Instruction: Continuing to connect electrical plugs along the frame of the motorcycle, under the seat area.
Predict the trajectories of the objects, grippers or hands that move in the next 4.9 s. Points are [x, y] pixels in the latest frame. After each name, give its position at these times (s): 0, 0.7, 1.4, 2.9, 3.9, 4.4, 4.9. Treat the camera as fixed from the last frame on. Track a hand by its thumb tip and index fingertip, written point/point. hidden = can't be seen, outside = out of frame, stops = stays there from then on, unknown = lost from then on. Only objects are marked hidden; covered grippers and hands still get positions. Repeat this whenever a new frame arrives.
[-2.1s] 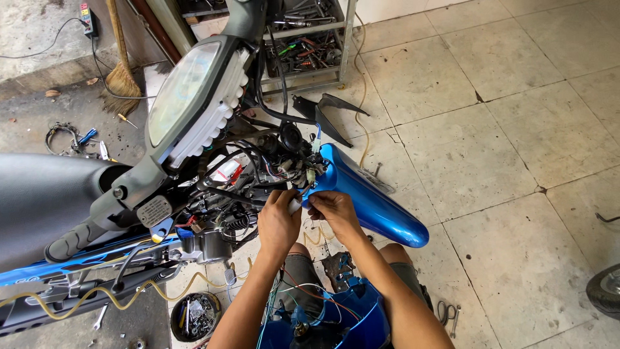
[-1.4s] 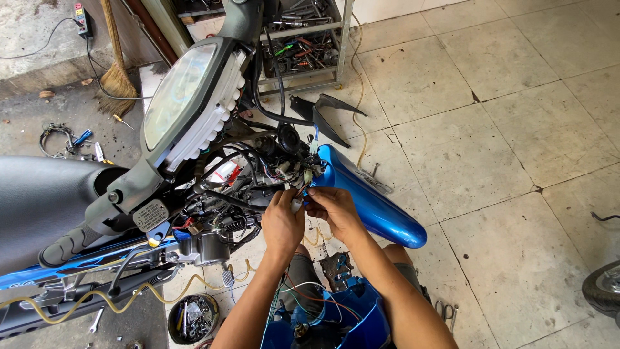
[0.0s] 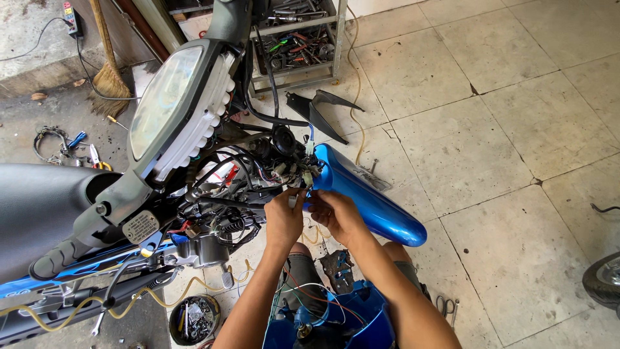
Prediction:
right hand: [319, 196]/[313, 196] [316, 198]/[312, 199] [318, 196]/[318, 195] [316, 195]/[314, 196] [325, 183]/[313, 198] [320, 188]/[315, 192] [312, 198]/[313, 190]

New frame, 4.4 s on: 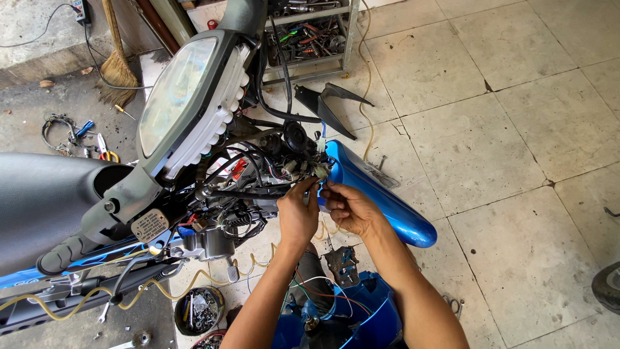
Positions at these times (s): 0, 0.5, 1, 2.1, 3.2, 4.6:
right hand: [329, 187]/[324, 191] [321, 197]/[323, 188] [321, 195]/[322, 192] [323, 183]/[325, 173] [319, 180]/[321, 173] [324, 184]/[320, 182]

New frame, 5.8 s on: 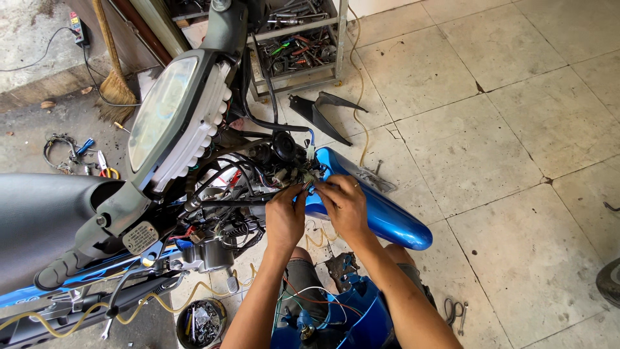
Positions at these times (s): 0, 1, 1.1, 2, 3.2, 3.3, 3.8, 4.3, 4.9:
black wiring harness branch with connectors: [309, 185] [308, 186] [309, 187] [307, 188] [307, 187] [307, 188] [304, 195] [291, 203] [302, 191]
coloured wires with white plug: [303, 296] [303, 296] [303, 296] [303, 296] [303, 296] [303, 296] [303, 296] [315, 289] [331, 246]
left hand: [307, 195]/[306, 191] [306, 195]/[307, 191] [306, 195]/[307, 191] [307, 197]/[308, 193] [305, 196]/[307, 191] [306, 196]/[308, 191] [303, 203]/[303, 193] [321, 232]/[325, 228] [313, 190]/[317, 187]
right hand: [320, 190]/[316, 188] [323, 195]/[323, 190] [319, 195]/[319, 191] [319, 191]/[318, 196] [315, 195]/[317, 188] [314, 194]/[315, 191] [319, 196]/[318, 209] [315, 256]/[303, 232] [329, 212]/[321, 210]

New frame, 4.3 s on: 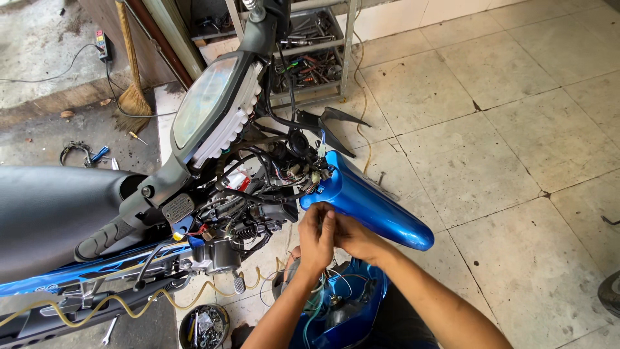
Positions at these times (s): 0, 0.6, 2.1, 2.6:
coloured wires with white plug: [323, 276] [337, 240] [333, 230] [331, 230]
left hand: [330, 215]/[334, 214] [321, 185]/[325, 183] [320, 179]/[327, 180] [319, 180]/[327, 185]
right hand: [324, 240]/[313, 220] [336, 204]/[328, 203] [322, 191]/[326, 187] [317, 190]/[324, 185]

